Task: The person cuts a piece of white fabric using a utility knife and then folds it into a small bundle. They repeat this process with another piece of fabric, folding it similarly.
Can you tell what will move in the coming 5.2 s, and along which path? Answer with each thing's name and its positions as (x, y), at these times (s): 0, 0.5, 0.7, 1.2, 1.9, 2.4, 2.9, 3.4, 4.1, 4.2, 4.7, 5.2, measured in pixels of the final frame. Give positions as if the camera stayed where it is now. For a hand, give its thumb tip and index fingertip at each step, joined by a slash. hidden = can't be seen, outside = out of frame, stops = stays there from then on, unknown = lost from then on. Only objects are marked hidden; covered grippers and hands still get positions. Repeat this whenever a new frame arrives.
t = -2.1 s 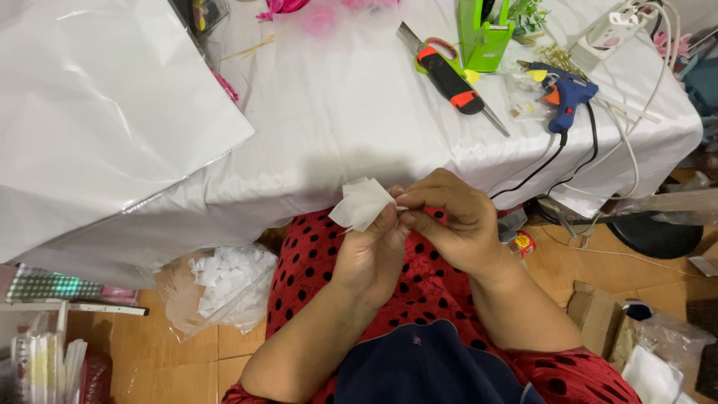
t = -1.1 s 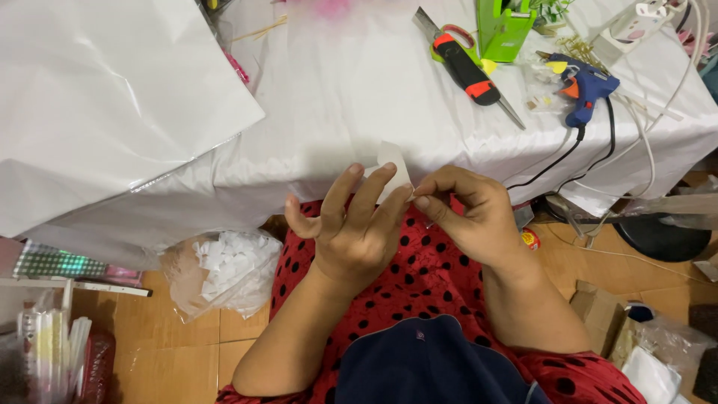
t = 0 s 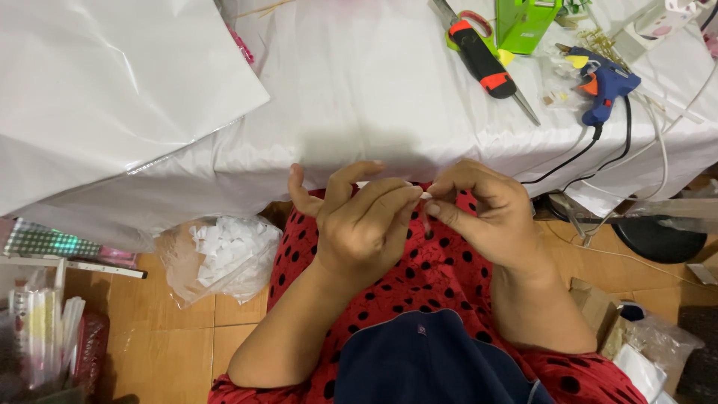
white fabric piece: (417, 192) (424, 199) (421, 208) (404, 238) (417, 213) (418, 204) (410, 207) (390, 190) (448, 167) (446, 169) (440, 181) (447, 168)
left hand: (413, 191)/(419, 198) (415, 195)/(418, 205) (414, 198)/(417, 207) (417, 212)/(415, 208) (390, 177)/(401, 152) (415, 213)/(424, 184) (421, 200)/(429, 195) (416, 193)/(413, 178) (427, 197)/(423, 187) (425, 197)/(421, 190) (430, 198)/(425, 193) (430, 199)/(426, 196)
right hand: (423, 204)/(432, 191) (420, 205)/(425, 190) (427, 200)/(423, 194) (431, 210)/(424, 208) (437, 184)/(437, 183) (430, 203)/(432, 195) (425, 216)/(428, 198) (421, 192)/(422, 184) (434, 197)/(435, 182) (436, 199)/(434, 185) (430, 197)/(437, 186) (443, 197)/(441, 191)

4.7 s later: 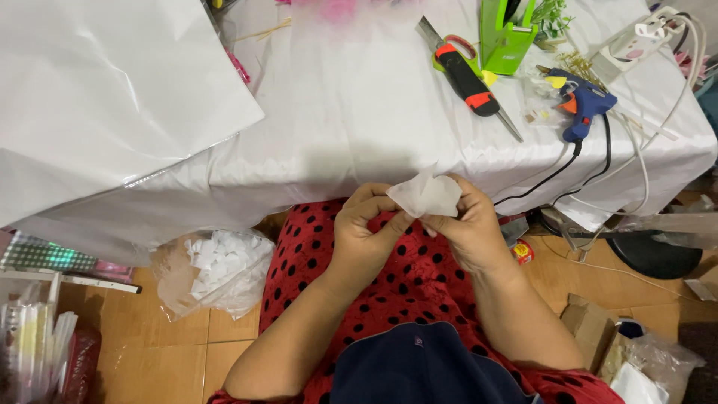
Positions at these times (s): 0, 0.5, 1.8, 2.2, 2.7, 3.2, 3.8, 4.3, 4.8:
white fabric piece: (425, 195) (431, 183) (414, 219) (430, 209) (424, 233) (416, 221) (405, 212) (427, 247) (435, 235)
left hand: (415, 211)/(410, 206) (414, 212)/(410, 209) (389, 206)/(391, 204) (397, 221)/(401, 207) (411, 241)/(411, 221) (411, 235)/(408, 225) (404, 231)/(397, 223) (411, 235)/(418, 227) (439, 267)/(429, 197)
right hand: (417, 211)/(424, 201) (429, 210)/(427, 205) (395, 226)/(406, 208) (417, 221)/(420, 214) (407, 234)/(414, 214) (416, 215)/(433, 209) (454, 197)/(468, 188) (439, 219)/(454, 204) (448, 221)/(464, 214)

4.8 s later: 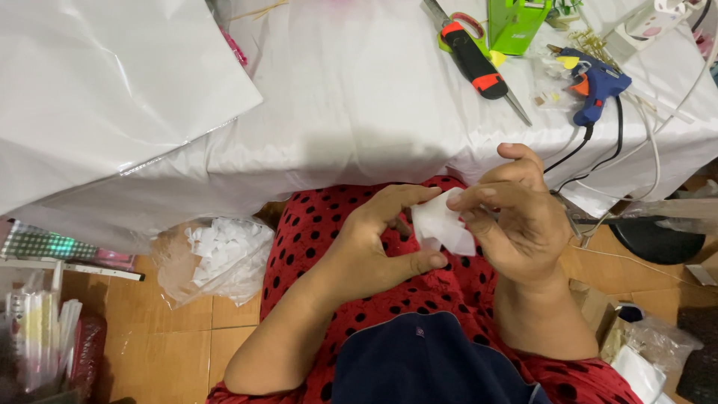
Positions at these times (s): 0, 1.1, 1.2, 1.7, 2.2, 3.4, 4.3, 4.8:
white fabric piece: (442, 222) (413, 200) (412, 200) (418, 202) (405, 205) (389, 187) (387, 195) (397, 188)
left hand: (447, 256)/(436, 183) (383, 198)/(390, 207) (383, 197)/(388, 205) (391, 199)/(394, 190) (383, 192)/(391, 188) (392, 198)/(395, 195) (379, 197)/(385, 191) (379, 189)/(385, 191)
right hand: (456, 208)/(473, 200) (458, 200)/(450, 208) (430, 229)/(424, 231) (420, 216)/(418, 215) (427, 223)/(429, 225) (405, 203)/(410, 198) (398, 206)/(400, 199) (411, 197)/(417, 192)

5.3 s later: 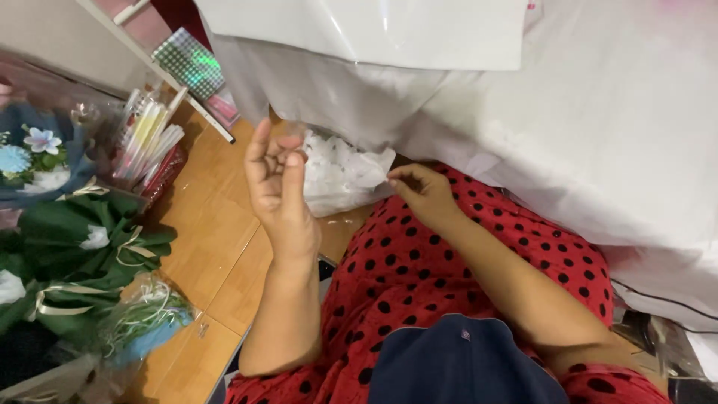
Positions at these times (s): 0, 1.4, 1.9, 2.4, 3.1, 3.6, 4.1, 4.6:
white fabric piece: hidden (417, 163) (372, 223) (381, 225) (386, 227) (383, 227) (409, 240) (401, 177)
left hand: (295, 154)/(263, 122) (375, 215)/(383, 201) (321, 193)/(381, 174) (309, 195)/(390, 179) (303, 201)/(389, 187) (311, 201)/(378, 181) (396, 219)/(391, 216) (364, 179)/(360, 177)
right hand: (393, 182)/(391, 173) (437, 179)/(433, 161) (365, 286)/(367, 274) (394, 219)/(414, 186) (403, 217)/(422, 174) (404, 216)/(418, 210) (405, 235)/(413, 219) (426, 204)/(463, 134)

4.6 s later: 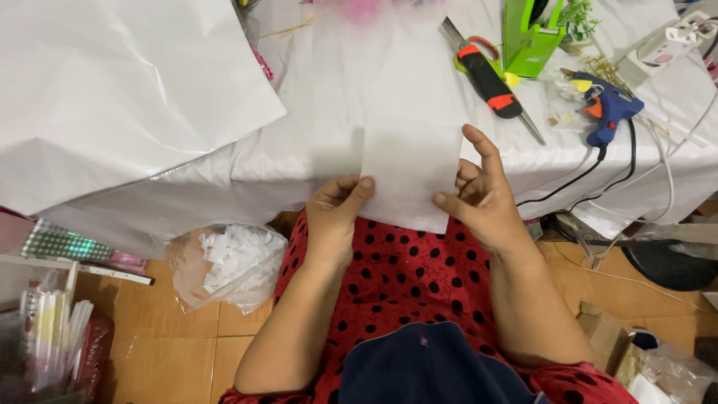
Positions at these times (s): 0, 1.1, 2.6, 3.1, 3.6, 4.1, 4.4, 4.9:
white fabric piece: (409, 174) (419, 125) stops
black and orange utility knife: (486, 79) (486, 79) (486, 79) (486, 79) (479, 82) (495, 163) (483, 204) (462, 214)
left hand: (372, 179)/(368, 177) (378, 157)/(377, 135) (413, 132)/(405, 106) stops
right hand: (435, 200)/(469, 129) (427, 136)/(427, 122) (389, 162)/(410, 109) (413, 151)/(441, 111) (476, 101)/(496, 68) (493, 196)/(513, 153) (487, 242)/(498, 189) (458, 251)/(467, 201)

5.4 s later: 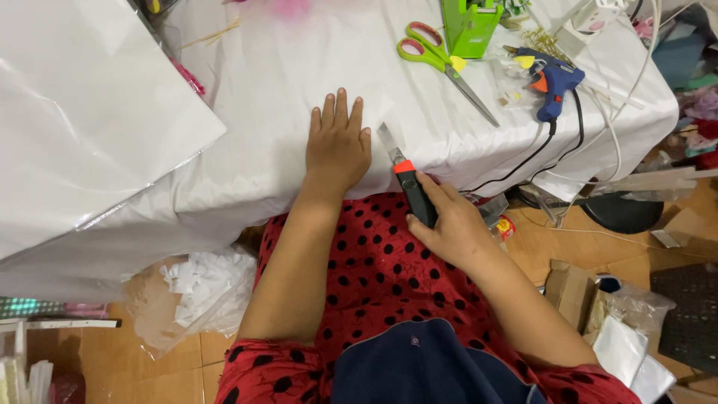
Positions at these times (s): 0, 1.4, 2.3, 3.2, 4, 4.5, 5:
black and orange utility knife: (412, 186) (426, 179) (420, 163) (429, 152) (426, 140) (427, 133) (416, 123)
left hand: (366, 130)/(358, 100) (384, 132)/(364, 100) stops
right hand: (409, 219)/(415, 172) (426, 208)/(424, 175) (426, 191)/(424, 156) (434, 176)/(433, 147) (429, 163)/(428, 136) (430, 156)/(429, 129) (423, 146)/(418, 119)

